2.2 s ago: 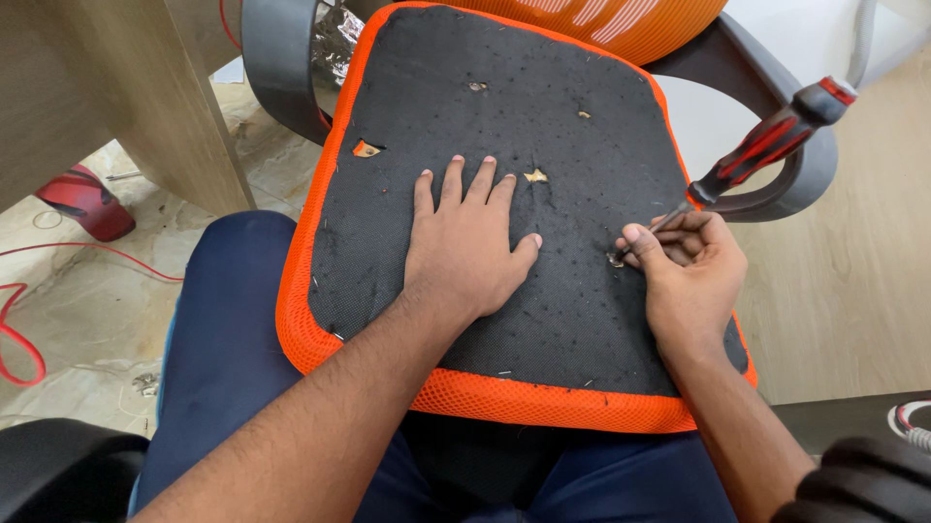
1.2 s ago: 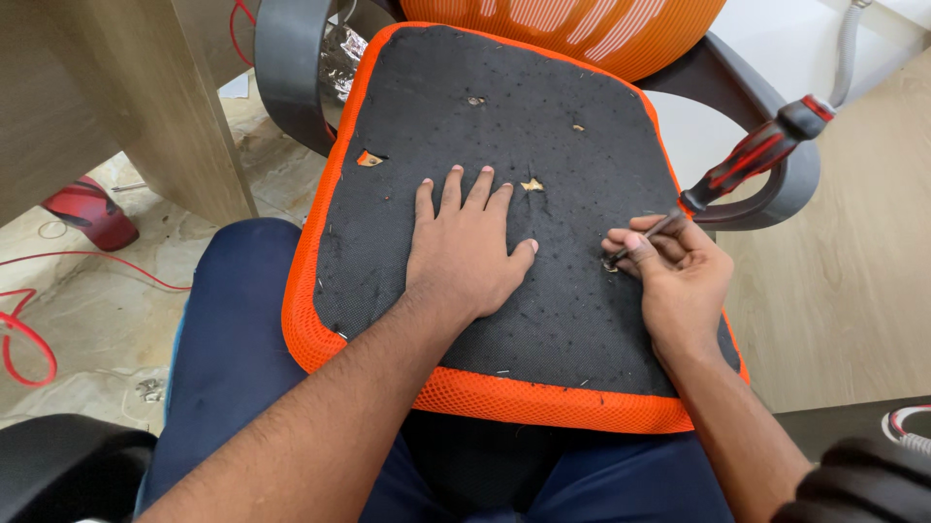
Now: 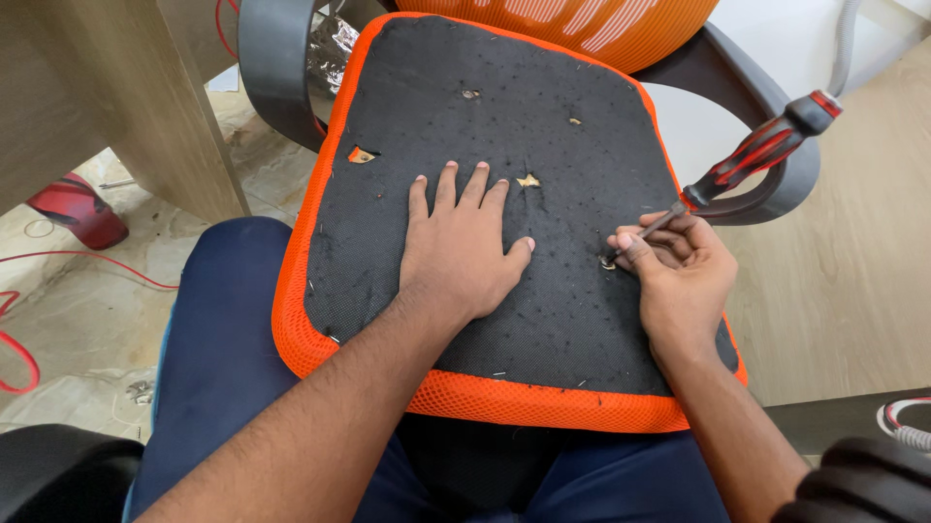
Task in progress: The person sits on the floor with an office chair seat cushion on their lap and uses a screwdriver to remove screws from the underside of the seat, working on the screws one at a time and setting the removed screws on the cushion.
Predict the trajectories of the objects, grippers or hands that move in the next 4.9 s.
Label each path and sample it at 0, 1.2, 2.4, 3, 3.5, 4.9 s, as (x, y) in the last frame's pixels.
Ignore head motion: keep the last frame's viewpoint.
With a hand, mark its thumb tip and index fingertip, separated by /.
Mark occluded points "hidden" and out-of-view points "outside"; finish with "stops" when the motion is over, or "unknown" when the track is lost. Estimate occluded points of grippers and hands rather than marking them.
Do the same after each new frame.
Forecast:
right hand: (629, 237)/(643, 220) (626, 236)/(643, 204) (632, 235)/(647, 219) (634, 234)/(643, 212) (637, 235)/(648, 219) (637, 233)/(662, 216)

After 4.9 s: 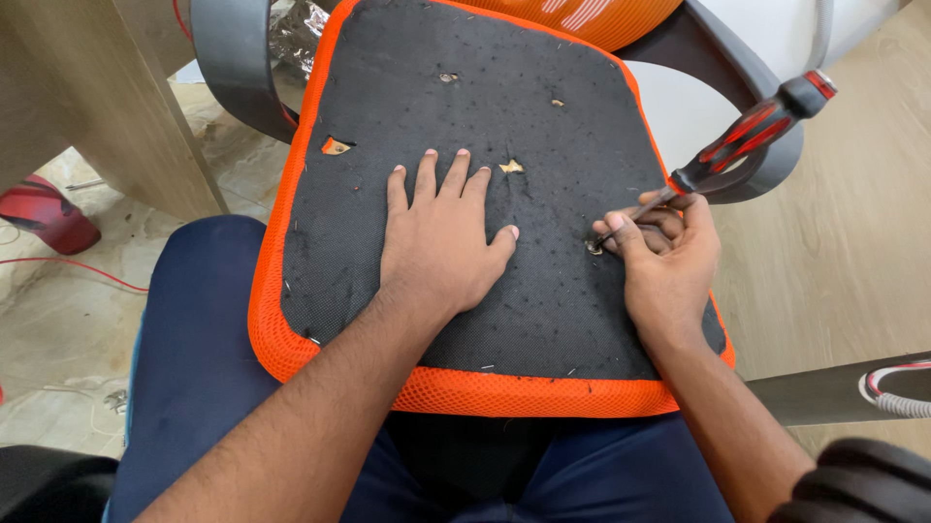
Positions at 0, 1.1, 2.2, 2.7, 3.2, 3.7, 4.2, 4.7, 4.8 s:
red and black screwdriver: (719, 155) (713, 158) (715, 157) (699, 141) (699, 141) (712, 151) (716, 143) stops
right hand: (620, 218)/(645, 201) (612, 218)/(621, 206) (608, 221)/(628, 206) (616, 220)/(622, 194) (610, 223)/(631, 209) (608, 220)/(640, 210) (612, 211)/(625, 199) (624, 198)/(638, 182) (626, 199)/(640, 184)

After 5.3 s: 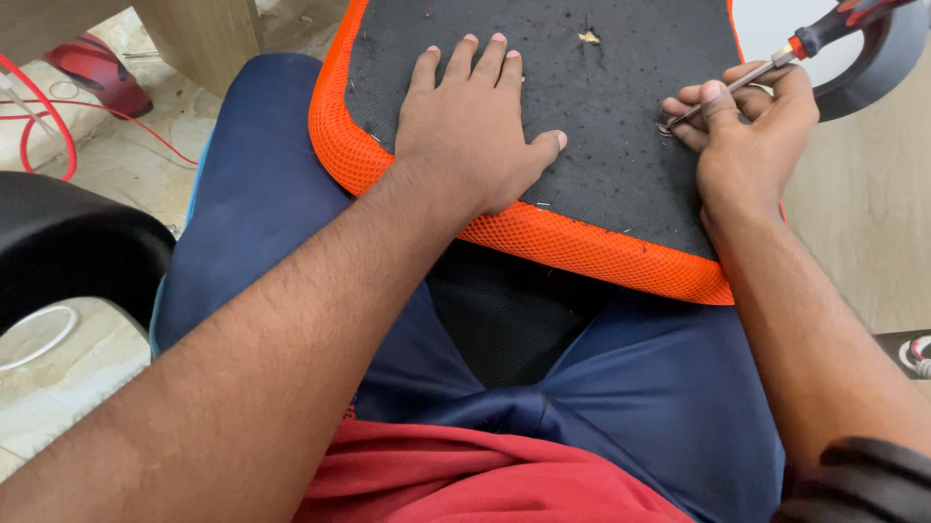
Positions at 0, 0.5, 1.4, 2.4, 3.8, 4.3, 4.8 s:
red and black screwdriver: (829, 30) (822, 28) (883, 99) (875, 47) (873, 35) (912, 22) outside
orange-edged black seat cushion: (548, 96) (548, 96) (540, 74) (534, 99) stops
left hand: (551, 137)/(509, 44) (530, 123)/(504, 69) (637, 138)/(624, 54) (511, 58)/outside (524, 74)/(512, 17) (520, 76)/(509, 18) (541, 70)/outside
right hand: (715, 87)/(735, 74) (706, 87)/(729, 76) (775, 97)/(781, 98) (772, 94)/(784, 90) (763, 84)/(773, 84) (801, 62)/(812, 59) (737, 58)/(739, 59)

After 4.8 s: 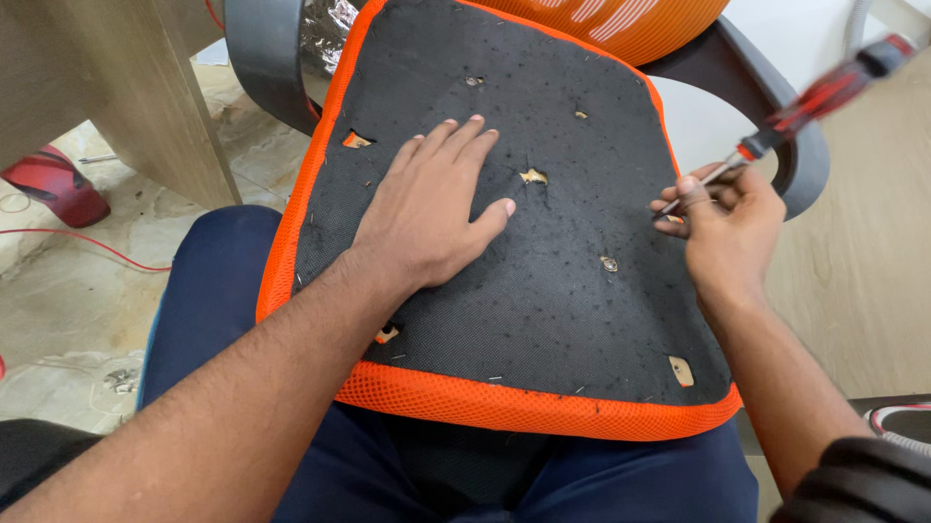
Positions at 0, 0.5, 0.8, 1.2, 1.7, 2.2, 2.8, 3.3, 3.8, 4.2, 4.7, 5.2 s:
red and black screwdriver: (783, 123) (513, 202) (517, 201) (517, 201) (515, 204) (515, 206) (511, 223) (510, 225) (509, 230) stops
small dark screw: hidden hidden hidden hidden hidden hidden hidden (577, 190) (585, 200) (584, 203) (585, 208) (522, 185)
left hand: (500, 206)/(482, 127) (500, 211)/(507, 180) (498, 211)/(503, 184) (498, 210)/(504, 185) (498, 215)/(504, 186) (499, 215)/(504, 187) (502, 232)/(513, 207) (503, 222)/(492, 190) unknown
right hand: (689, 176)/(691, 176) (607, 204)/(607, 192) (700, 221)/(708, 203) (691, 219)/(698, 212) (678, 226)/(699, 230) (678, 219)/(697, 216) (623, 198)/(628, 188) (590, 198)/(585, 183) (593, 188)/(598, 176) (595, 192)/(596, 184) (594, 200)/(596, 191) (533, 173)/(539, 161)

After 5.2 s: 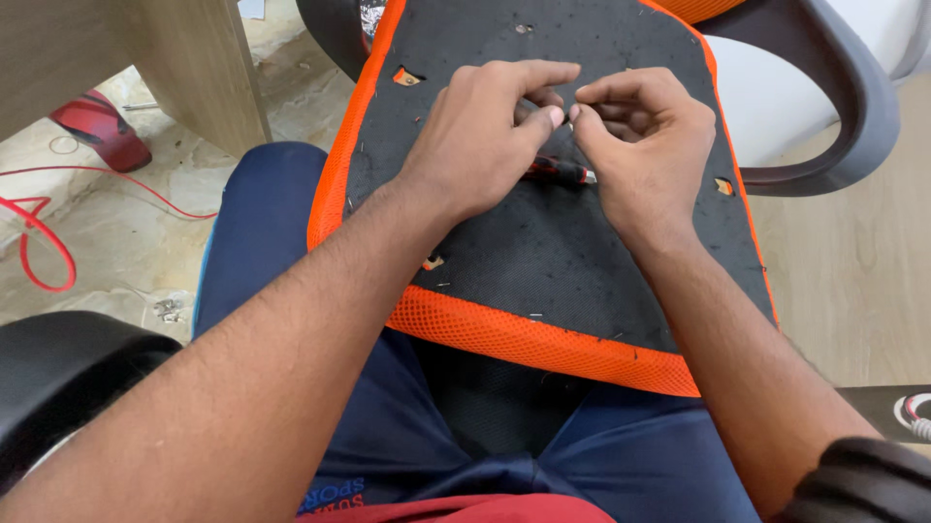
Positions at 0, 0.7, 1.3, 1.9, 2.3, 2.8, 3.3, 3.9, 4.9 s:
red and black screwdriver: (559, 170) (537, 156) (672, 108) (661, 108) (666, 110) (662, 109) (661, 110) (714, 160) (736, 213)
orange-edged black seat cushion: (543, 174) (543, 174) (542, 181) (542, 184) (543, 184) (543, 182) (541, 183) (540, 185) (552, 217)
small dark screw: (567, 121) (451, 56) (431, 71) hidden hidden hidden hidden hidden (415, 109)
left hand: (550, 113)/(569, 66) (455, 57)/(469, 41) (416, 76)/(427, 57) (405, 80)/(409, 58) (405, 81)/(404, 59) (413, 82)/(413, 73) (407, 87)/(412, 73) (422, 87)/(414, 77) (415, 126)/(415, 90)
right hand: (580, 110)/(586, 98) (568, 189)/(562, 148) (668, 135)/(655, 137) (662, 141)/(651, 144) (664, 141)/(655, 144) (660, 145)/(653, 143) (661, 146)/(653, 143) (683, 179)/(695, 209) (705, 230)/(725, 242)

